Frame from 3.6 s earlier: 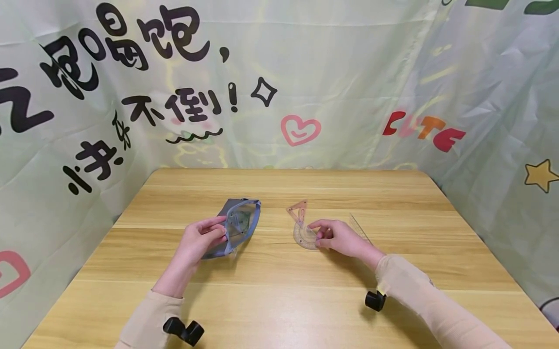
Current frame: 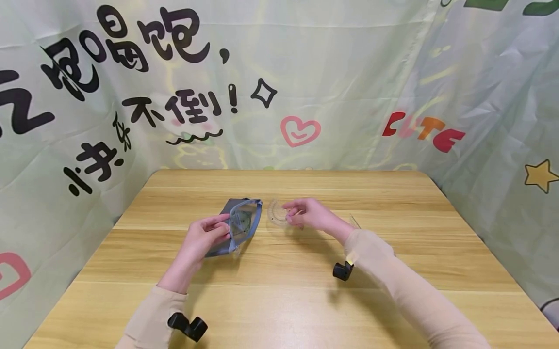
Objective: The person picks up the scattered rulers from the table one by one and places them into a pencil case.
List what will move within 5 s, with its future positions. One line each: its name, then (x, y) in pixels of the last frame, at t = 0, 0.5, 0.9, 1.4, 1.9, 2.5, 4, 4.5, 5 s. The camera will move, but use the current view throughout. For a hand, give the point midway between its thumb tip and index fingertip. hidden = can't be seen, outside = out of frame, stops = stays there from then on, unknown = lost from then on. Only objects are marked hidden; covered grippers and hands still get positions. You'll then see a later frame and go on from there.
clear plastic protractor: (279, 213) (273, 213) (267, 213) (259, 215) (254, 215) (249, 216) hidden hidden hidden
right hand: (289, 215) (281, 214) (277, 215) (271, 217) (265, 217) (259, 218) (248, 221) stops

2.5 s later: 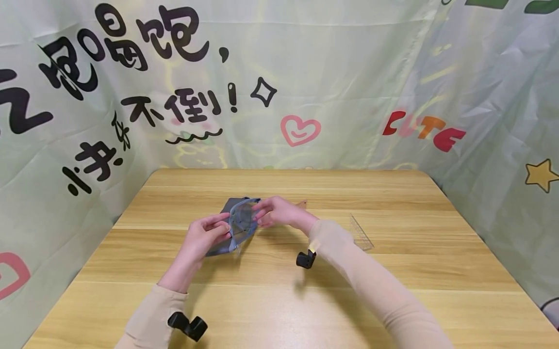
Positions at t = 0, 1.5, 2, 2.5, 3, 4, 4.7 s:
right hand: (259, 217) (248, 221) (246, 221) (245, 222) (247, 223) (257, 221) (268, 218)

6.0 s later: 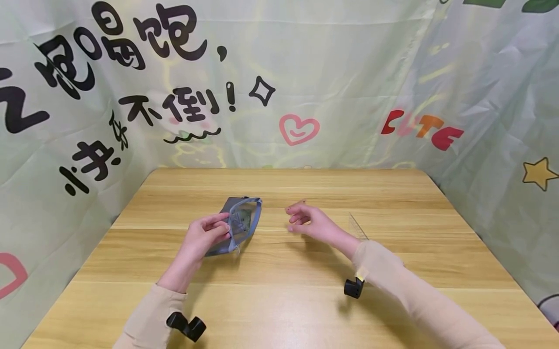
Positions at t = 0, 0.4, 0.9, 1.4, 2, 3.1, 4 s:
right hand: (291, 221) (300, 224) (313, 224) (322, 223) (336, 220) (356, 222) (361, 232)

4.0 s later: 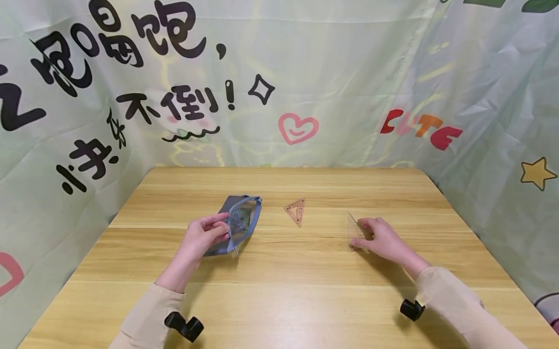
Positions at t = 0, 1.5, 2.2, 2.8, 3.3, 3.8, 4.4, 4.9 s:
clear triangular ruler: (356, 232) (353, 233) (350, 234) (351, 233) (349, 232) (346, 232) (344, 231) (342, 228)

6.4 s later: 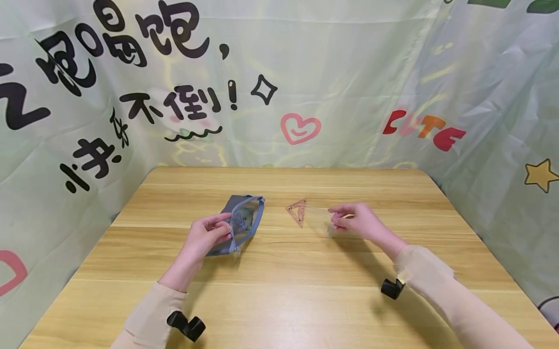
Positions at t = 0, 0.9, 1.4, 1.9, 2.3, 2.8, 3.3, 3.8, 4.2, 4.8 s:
clear triangular ruler: (321, 219) (303, 215) (293, 214) (284, 212) (276, 212) (268, 212) (261, 213) (254, 214) (250, 215) (246, 216)
right hand: (337, 217) (317, 214) (306, 212) (297, 210) (289, 209) (281, 211) (273, 209) (264, 211) (260, 212) (255, 214)

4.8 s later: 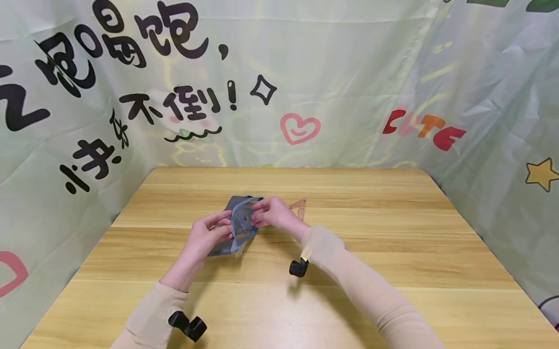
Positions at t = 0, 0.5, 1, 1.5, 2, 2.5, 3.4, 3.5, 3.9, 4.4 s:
right hand: (255, 214) (254, 215) (254, 216) (254, 215) (254, 215) (252, 216) (256, 215) (258, 214) (266, 211) (278, 203)

